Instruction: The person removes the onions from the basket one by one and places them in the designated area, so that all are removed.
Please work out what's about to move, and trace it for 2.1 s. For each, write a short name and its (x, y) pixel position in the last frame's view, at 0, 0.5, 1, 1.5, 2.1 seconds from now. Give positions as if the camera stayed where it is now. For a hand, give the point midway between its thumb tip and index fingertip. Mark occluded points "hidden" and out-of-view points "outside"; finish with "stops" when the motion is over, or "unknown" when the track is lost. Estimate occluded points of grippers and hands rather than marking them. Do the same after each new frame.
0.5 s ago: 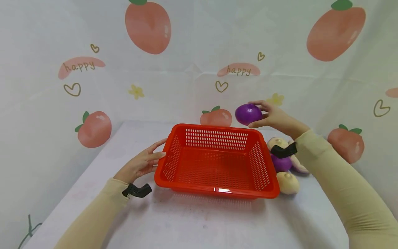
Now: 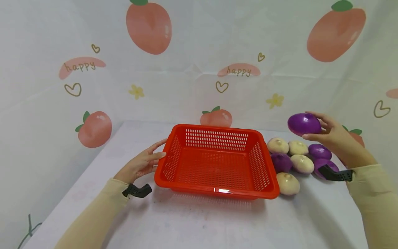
purple onion: (304, 124) (322, 161) (318, 184) (314, 186) (312, 185)
right hand: (305, 123) (323, 162) (318, 182) (312, 184) (312, 181)

